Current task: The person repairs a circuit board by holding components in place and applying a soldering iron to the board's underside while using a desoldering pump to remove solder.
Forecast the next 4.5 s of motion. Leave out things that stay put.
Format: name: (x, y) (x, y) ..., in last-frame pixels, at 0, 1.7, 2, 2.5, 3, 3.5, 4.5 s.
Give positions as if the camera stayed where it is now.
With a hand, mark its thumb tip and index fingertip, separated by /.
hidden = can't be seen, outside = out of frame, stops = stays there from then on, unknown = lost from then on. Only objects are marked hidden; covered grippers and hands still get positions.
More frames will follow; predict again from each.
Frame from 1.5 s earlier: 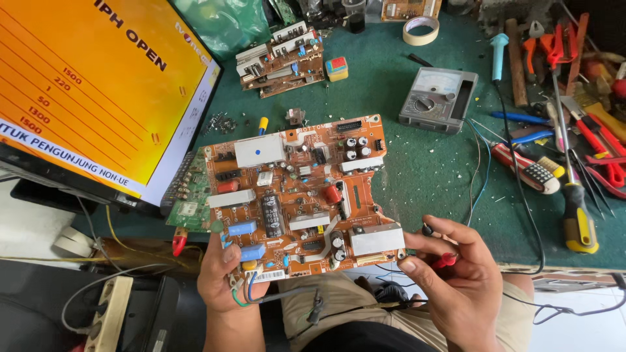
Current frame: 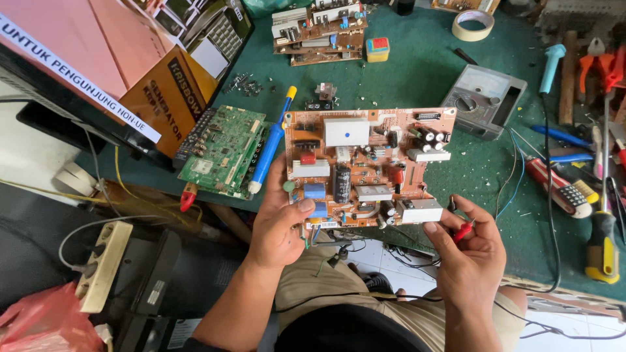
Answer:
orange power board with blue capacitors and attached cable: (364, 168) hidden outside (434, 21) (440, 31) (459, 61) (435, 31)
red and black multimeter probes: (460, 223) (510, 217) (504, 224) (498, 228) (499, 226) (502, 231) (506, 228)
left hand: (306, 207)/(302, 157) outside outside (411, 13)/(391, 16) (412, 22)/(401, 26) (438, 44)/(439, 50) (409, 19)/(399, 52)
right hand: (431, 231)/(458, 205) (483, 217)/(507, 199) (482, 222)/(499, 205) (477, 226)/(490, 212) (481, 224)/(492, 211) (484, 227)/(496, 215) (490, 225)/(502, 213)

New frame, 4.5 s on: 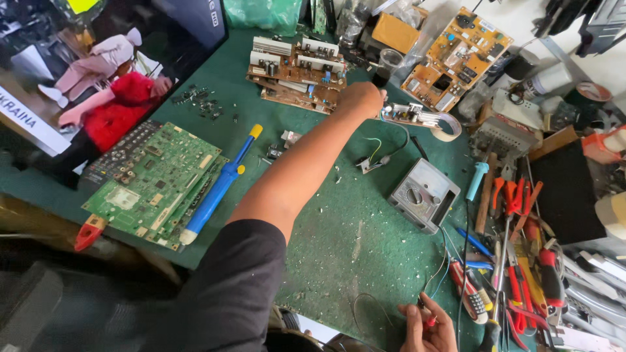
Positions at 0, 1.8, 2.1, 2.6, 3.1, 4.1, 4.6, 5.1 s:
brown circuit board with long heatsinks and green underside: (296, 66) hidden (360, 258) (351, 260) (362, 256) (355, 260) stops
red and black multimeter probes: (427, 317) (414, 318) outside outside outside outside outside outside
right hand: (415, 310)/(426, 301) (398, 310)/(407, 304) outside outside outside (422, 324)/(426, 319) stops

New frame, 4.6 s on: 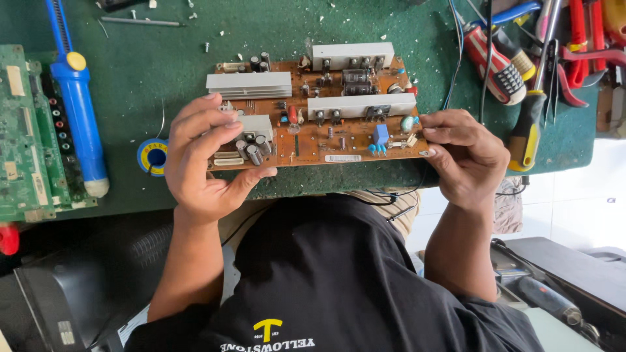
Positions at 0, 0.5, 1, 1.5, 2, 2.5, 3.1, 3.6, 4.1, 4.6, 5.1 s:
brown circuit board with long heatsinks and green underside: (315, 112) (316, 110) (314, 108) (330, 89) (285, 124) (307, 99) (328, 147) (311, 155) (316, 137) (319, 138) (333, 123)
left hand: (272, 177)/(237, 134) (273, 175)/(239, 134) (273, 173)/(233, 125) (267, 123)/(228, 97) (184, 123)/(178, 109) (195, 159)/(205, 143) (302, 253)/(305, 225) (249, 196)/(223, 157) (261, 208)/(243, 174) (276, 208)/(242, 165) (291, 200)/(266, 150)
right hand: (429, 153)/(431, 142) (426, 156)/(432, 142) (428, 154)/(434, 137) (453, 103)/(470, 58) (427, 108)/(436, 67) (371, 197)/(381, 137) (383, 159)/(379, 103) (440, 219)/(436, 197) (401, 161)/(424, 98) (450, 115)/(450, 94) (614, 41)/(611, 42)

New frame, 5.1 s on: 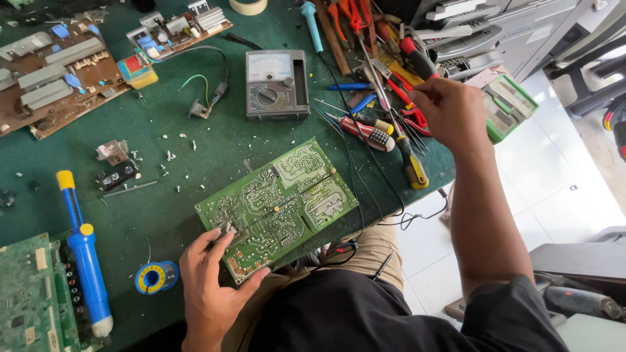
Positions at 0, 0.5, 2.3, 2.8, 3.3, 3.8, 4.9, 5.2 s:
pink and white toothbrush: hidden hidden (397, 172) (352, 214) (300, 233) (290, 256) (295, 229) (308, 240)
left hand: (264, 274)/(231, 239) (268, 275)/(236, 242) (277, 277)/(221, 227) (275, 272)/(204, 227) stops
right hand: (414, 101)/(415, 101) (367, 87)/(380, 84) (412, 163)/(406, 160) (359, 222)/(352, 206) (308, 255)/(309, 253) (303, 256)/(304, 254) (302, 251)/(302, 250) (321, 239)/(325, 242)

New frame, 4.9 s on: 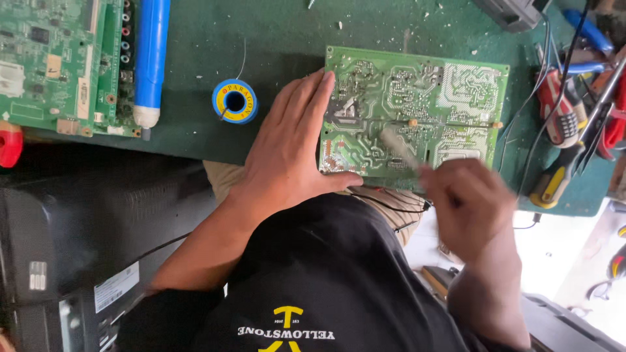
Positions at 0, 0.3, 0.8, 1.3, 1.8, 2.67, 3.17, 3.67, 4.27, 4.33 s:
brown circuit board with long heatsinks and green underside: (413, 115) (413, 115) (413, 115) (413, 115) (413, 115) (413, 115) (405, 129) (399, 124) stops
pink and white toothbrush: (409, 158) (407, 177) outside hidden hidden outside outside hidden hidden hidden
light blue soldering iron: hidden hidden outside outside outside outside (527, 249) (543, 242) (475, 237) (473, 235)
blue and yellow solder spool: (235, 102) (235, 102) (235, 102) (235, 102) (235, 102) (235, 102) (235, 102) (235, 102) (386, 239) (387, 238)
left hand: (361, 186)/(332, 83) (358, 184)/(333, 81) (358, 181)/(341, 81) (352, 181)/(340, 79) (345, 174)/(330, 80) (360, 195)/(335, 131) (376, 111)/(354, 46) (253, 148)/(214, 92) (394, 266)/(413, 234) (396, 264)/(416, 233)
right hand: (416, 192)/(417, 190) (439, 193)/(442, 199) outside outside outside outside/(597, 150) (566, 274)/(534, 245) (554, 204)/(512, 183) (416, 257)/(465, 260) (419, 249)/(465, 257)

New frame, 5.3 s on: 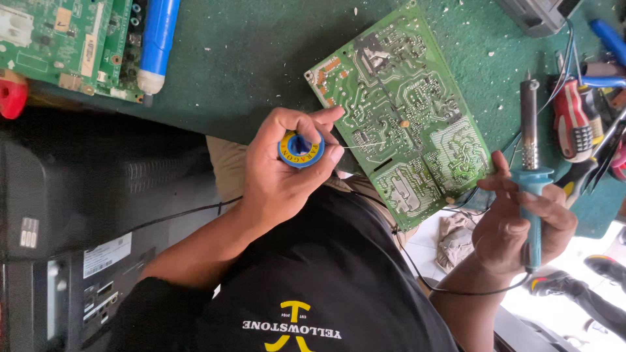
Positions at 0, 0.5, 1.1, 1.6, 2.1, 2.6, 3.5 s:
light blue soldering iron: (532, 184) (526, 217) (477, 198) (469, 197) (466, 196) (474, 195) (470, 186)
blue and yellow solder spool: (301, 147) (337, 129) (341, 143) stops
left hand: (336, 153)/(315, 147) (370, 131)/(356, 121) (373, 141)/(364, 128) (372, 140)/(364, 131) (374, 139)/(365, 130) (373, 137)/(364, 125) (373, 136)/(363, 124)
right hand: (521, 232)/(528, 206) (535, 241)/(549, 229) (493, 218)/(499, 211) (482, 217)/(489, 208) (478, 216)/(486, 210) (487, 215)/(493, 208) (481, 206)/(491, 198)

